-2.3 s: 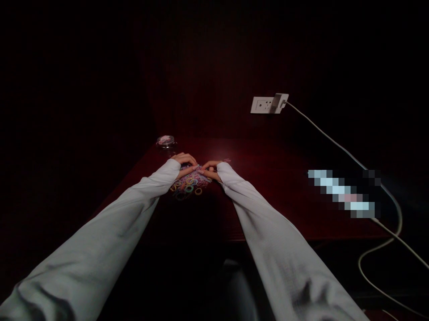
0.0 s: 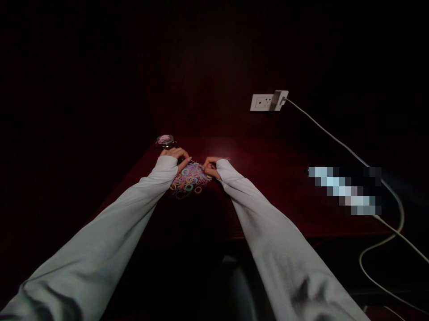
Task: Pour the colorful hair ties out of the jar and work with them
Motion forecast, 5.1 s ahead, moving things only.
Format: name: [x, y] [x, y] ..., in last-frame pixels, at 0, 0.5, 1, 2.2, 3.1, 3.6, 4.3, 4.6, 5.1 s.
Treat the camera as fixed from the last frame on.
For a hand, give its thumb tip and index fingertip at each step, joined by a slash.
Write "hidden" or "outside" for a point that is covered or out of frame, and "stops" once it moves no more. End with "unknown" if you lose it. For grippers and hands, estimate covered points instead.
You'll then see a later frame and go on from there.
small pink hair tie: hidden hidden [200, 166] [201, 166] [228, 158] [227, 159] [226, 159] [225, 159] hidden
left hand: [190, 157]/[187, 161] [195, 162]/[193, 166] [195, 163]/[194, 165] [196, 162]/[194, 167] [193, 160]/[192, 163] stops
right hand: [202, 169]/[204, 171] [199, 169]/[203, 172] [195, 168]/[202, 171] [196, 167]/[201, 171] [229, 155]/[229, 160] [229, 156]/[229, 160] [229, 152]/[226, 160] [232, 152]/[229, 158] [206, 154]/[203, 165]

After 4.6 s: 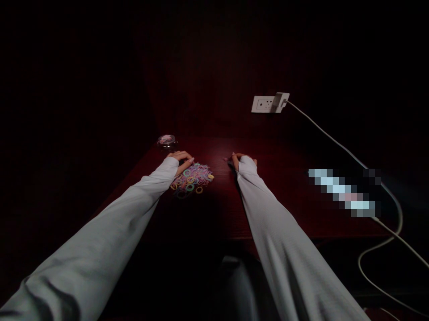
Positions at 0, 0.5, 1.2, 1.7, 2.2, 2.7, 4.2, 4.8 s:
left hand: [192, 159]/[192, 164] [193, 158]/[192, 164] [200, 173]/[202, 165] [194, 167]/[199, 165] [194, 168]/[200, 165] [195, 166]/[200, 166] [195, 164]/[194, 168] [199, 165]/[199, 166]
right hand: [233, 153]/[230, 159] [207, 154]/[204, 165] [208, 158]/[208, 169] [201, 161]/[204, 174] [196, 174]/[198, 172] [196, 177]/[198, 174] [199, 166]/[202, 167] [196, 166]/[201, 167]

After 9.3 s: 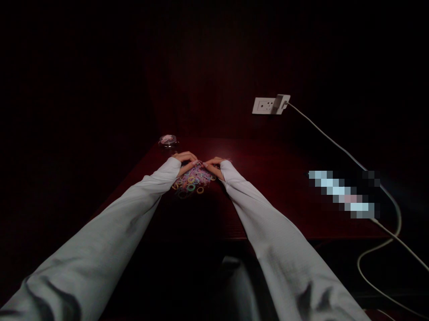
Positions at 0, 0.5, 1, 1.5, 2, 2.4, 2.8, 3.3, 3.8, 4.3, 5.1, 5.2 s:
small pink hair tie: hidden hidden hidden hidden hidden hidden [201, 164] [202, 163] [204, 159] [203, 165] [234, 155] [230, 158]
right hand: [198, 162]/[200, 166] [196, 165]/[199, 170] [197, 165]/[199, 170] [196, 165]/[198, 170] [197, 160]/[199, 167] [198, 160]/[200, 168] [198, 163]/[201, 169] [198, 162]/[202, 167] [203, 156]/[205, 162] [197, 162]/[202, 169] [236, 155]/[235, 159] [233, 158]/[233, 161]

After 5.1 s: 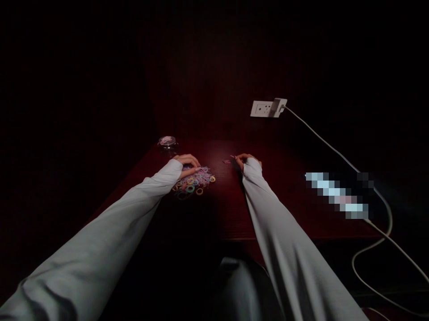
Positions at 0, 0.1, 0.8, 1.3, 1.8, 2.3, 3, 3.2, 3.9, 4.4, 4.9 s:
right hand: [235, 157]/[234, 161] [232, 160]/[232, 163] [229, 156]/[228, 161] [199, 169]/[198, 165] [194, 171]/[195, 169] [195, 169]/[196, 171] [198, 164]/[199, 173] [199, 163]/[199, 173] [199, 163]/[201, 170] [199, 166]/[202, 168] [197, 168]/[202, 169]

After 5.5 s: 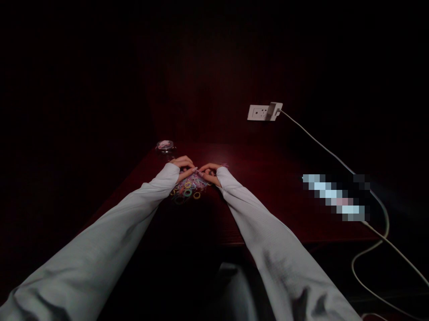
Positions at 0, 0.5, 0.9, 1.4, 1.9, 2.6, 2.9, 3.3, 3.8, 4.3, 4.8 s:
small pink hair tie: hidden hidden hidden hidden [197, 172] [199, 170] [205, 164] [224, 162] stops
right hand: [195, 174]/[198, 173] [194, 173]/[199, 174] [196, 172]/[199, 174] [194, 173]/[198, 174] [194, 174]/[198, 175] [194, 171]/[199, 174] [207, 166]/[207, 167] [225, 163]/[225, 165] stops

